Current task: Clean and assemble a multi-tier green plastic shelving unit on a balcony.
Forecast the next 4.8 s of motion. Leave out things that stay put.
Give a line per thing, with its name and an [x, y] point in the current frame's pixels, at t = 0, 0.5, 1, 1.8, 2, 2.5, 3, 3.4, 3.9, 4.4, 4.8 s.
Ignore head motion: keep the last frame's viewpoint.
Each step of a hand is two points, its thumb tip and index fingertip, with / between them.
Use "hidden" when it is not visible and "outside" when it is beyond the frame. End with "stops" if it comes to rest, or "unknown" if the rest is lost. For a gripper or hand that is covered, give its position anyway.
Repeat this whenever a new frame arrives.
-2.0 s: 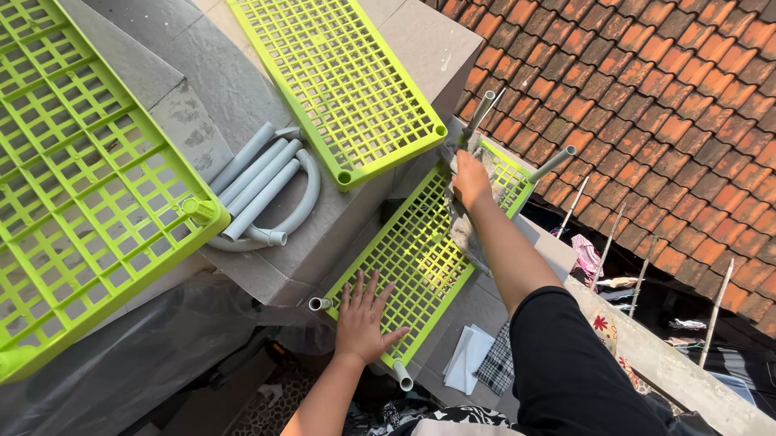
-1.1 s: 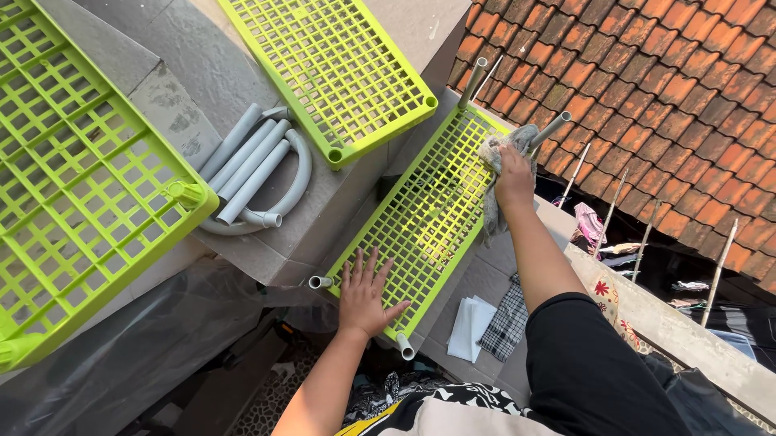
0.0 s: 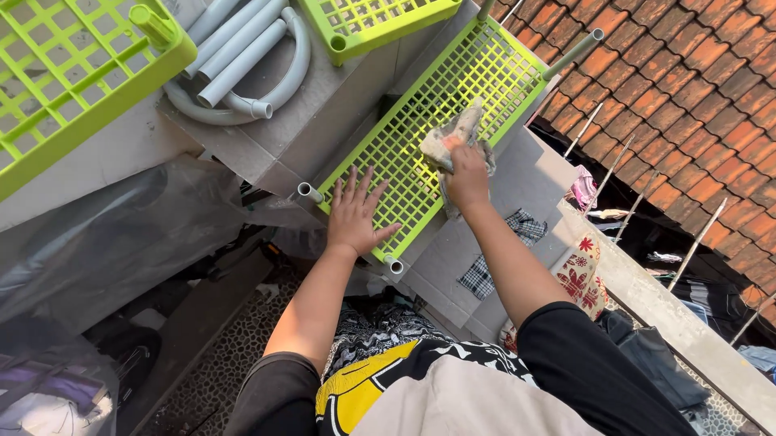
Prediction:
grey cleaning rag: [456, 145] [422, 182] [408, 195] [417, 166] [403, 183] [419, 163] [447, 230] stops
white paper tissue: hidden hidden hidden hidden hidden hidden [341, 273] [341, 273] [341, 273] [341, 273] [336, 250]
white paper tissue: hidden hidden hidden hidden hidden hidden [385, 287] [385, 287] [385, 287] [385, 287] [366, 256]
left hand: [400, 224]/[385, 178] [401, 228]/[382, 179] [408, 226]/[388, 174] [412, 234]/[386, 169] [411, 228]/[386, 167] [406, 220]/[376, 170] [344, 283]/[320, 267] [342, 327]/[326, 313] [339, 303]/[327, 295] [363, 246]/[357, 235] [353, 249]/[341, 237]
right hand: [448, 170]/[449, 150] [420, 210]/[407, 184] [414, 219]/[400, 198] [417, 197]/[409, 173] [418, 200]/[403, 181] [421, 179]/[414, 157] [460, 224]/[483, 201] [423, 316]/[423, 305] [419, 303]/[421, 290] [399, 241]/[396, 237] [399, 244]/[396, 238]

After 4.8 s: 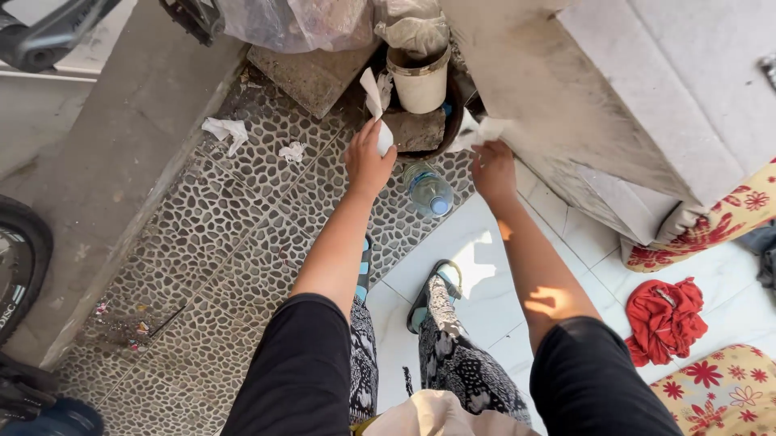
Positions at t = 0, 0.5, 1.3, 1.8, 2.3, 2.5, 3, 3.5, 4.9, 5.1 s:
black and white checkered cloth: hidden hidden hidden hidden hidden outside hidden hidden [678, 330] [678, 330]
white paper tissue: [376, 109] [553, 275] hidden hidden hidden hidden outside hidden hidden hidden
white paper tissue: [478, 131] [700, 322] hidden hidden hidden hidden hidden hidden hidden hidden
left hand: [393, 148]/[378, 121] [460, 265]/[457, 241] outside/[641, 375] [712, 419]/[684, 389] [590, 296]/[573, 283] [550, 241]/[534, 231] [528, 187]/[512, 179] [499, 183]/[478, 146] unknown
right hand: [475, 160]/[473, 147] [517, 275]/[521, 266] outside/[689, 418] outside/[733, 406] [634, 299]/[638, 282] [609, 273]/[681, 252] outside outside unknown

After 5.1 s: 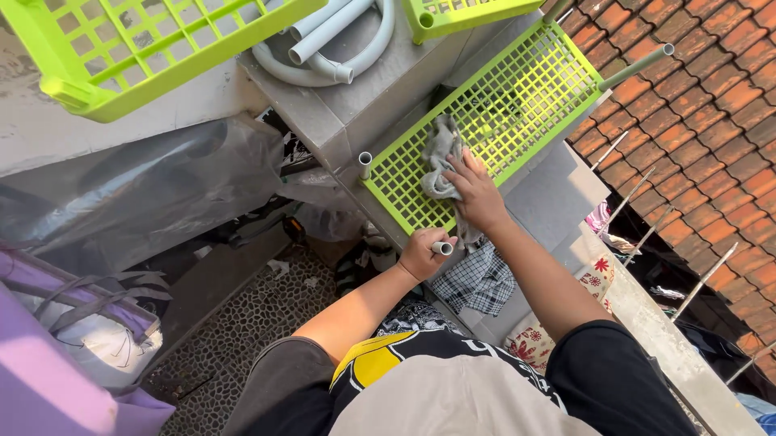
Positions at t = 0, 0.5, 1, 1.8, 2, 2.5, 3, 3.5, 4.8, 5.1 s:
grey cleaning rag: [443, 163] [385, 159] [394, 154] [403, 172] [398, 171] [405, 169] [398, 170] [406, 166] [482, 162] [462, 170]
left hand: [456, 238]/[441, 243] [395, 224]/[360, 192] [365, 175]/[341, 147] [377, 165]/[381, 181] [372, 162]/[379, 182] [379, 170]/[379, 183] [379, 168]/[379, 181] [383, 169]/[381, 180] [393, 159]/[380, 175] [393, 158]/[380, 174]
right hand: [451, 200]/[440, 175] [403, 190]/[385, 157] [405, 194]/[384, 177] [406, 213]/[388, 189] [408, 212]/[385, 192] [409, 211]/[386, 187] [407, 218]/[385, 198] [403, 209]/[390, 179] [474, 196]/[469, 174] [464, 207]/[455, 183]

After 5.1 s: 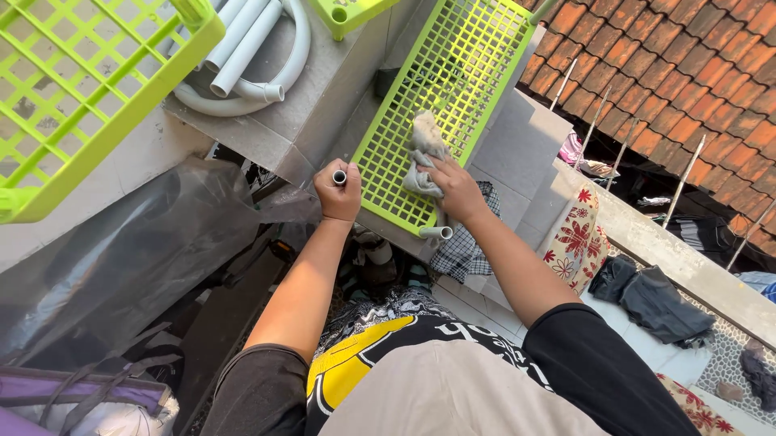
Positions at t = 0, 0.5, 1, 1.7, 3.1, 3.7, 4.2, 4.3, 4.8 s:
green plastic shelf with grey legs: [441, 109] [441, 109] [441, 109] [441, 109] outside [569, 72] [543, 140] [552, 149] [567, 187]
grey cleaning rag: [426, 155] [473, 112] [493, 58] [427, 70] [729, 86] [561, 149] [527, 191] [527, 209] [586, 174]
left hand: [354, 162]/[345, 181] [352, 158]/[344, 179] [344, 166]/[344, 182] [345, 158]/[346, 172] [382, 179]/[370, 140] [307, 226]/[296, 143] [366, 218]/[383, 175] [384, 211]/[394, 179] [397, 243]/[407, 201]
right hand: [439, 188]/[424, 167] [468, 146]/[461, 118] [485, 85]/[479, 61] [454, 76]/[440, 51] [684, 93]/[724, 47] [560, 133]/[577, 130] [539, 171]/[549, 179] [541, 191]/[550, 196] [579, 193]/[590, 161]

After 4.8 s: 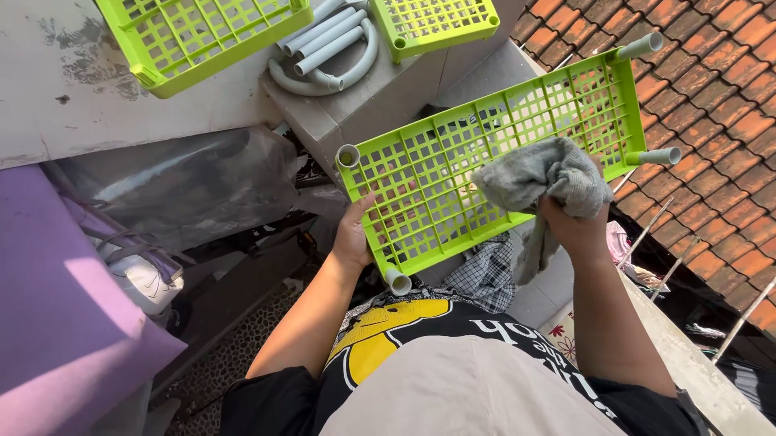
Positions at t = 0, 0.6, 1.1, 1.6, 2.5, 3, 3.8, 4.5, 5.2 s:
green plastic shelf with grey legs: [497, 160] [481, 183] [458, 166] [453, 180] [439, 180] [438, 163] [440, 160] [456, 156] [457, 154]
grey cleaning rag: [543, 184] [381, 211] [379, 264] [362, 260] [439, 239] [439, 226] [512, 191] [534, 200] [478, 215]
left hand: [373, 197]/[393, 175] [344, 214]/[380, 205] [313, 227]/[352, 194] [304, 229]/[344, 200] [281, 216]/[324, 192] [292, 215]/[332, 194] [286, 195]/[326, 178] [290, 186]/[331, 165] [303, 189]/[342, 163]
right hand: [536, 200]/[548, 174] [391, 232]/[361, 206] [409, 304]/[371, 293] [396, 310]/[371, 294] [440, 275]/[427, 254] [437, 281]/[421, 259] [504, 221]/[508, 200] [524, 226]/[524, 203] [466, 259]/[459, 233]

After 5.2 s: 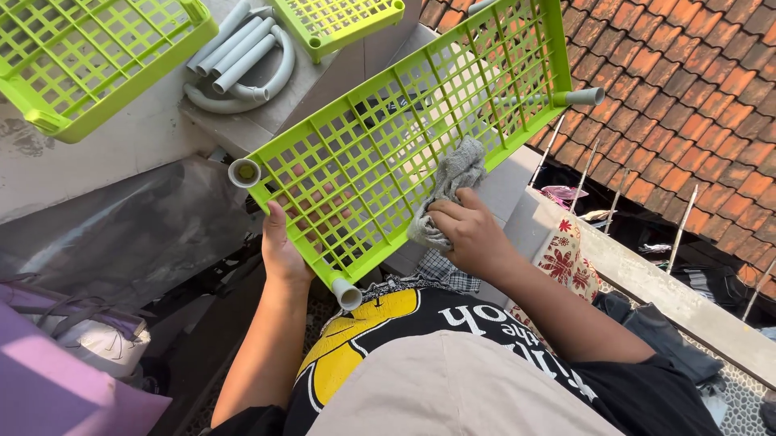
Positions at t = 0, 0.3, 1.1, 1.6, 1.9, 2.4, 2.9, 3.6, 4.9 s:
green plastic shelf with grey legs: [415, 136] [405, 139] [414, 152] [430, 174] [427, 179] [412, 201] [381, 221] [358, 225] [317, 266]
grey cleaning rag: [449, 191] [507, 174] [546, 176] [531, 210] [528, 215] [507, 220] [502, 221] [480, 145] [431, 95]
left hand: [268, 206]/[302, 172] [245, 217]/[282, 180] [226, 223]/[266, 193] [256, 219]/[286, 200] [265, 225]/[271, 211] [374, 188]/[362, 147] [372, 151]/[360, 173] [319, 174]/[317, 200] [292, 203]/[286, 225]
right hand: [448, 236]/[435, 213] [513, 183]/[510, 166] [605, 146]/[585, 126] [580, 159]/[579, 152] [577, 166]/[571, 165] [542, 168]/[540, 167] [519, 173]/[515, 168] [497, 108]/[491, 113] [426, 119]/[430, 85]

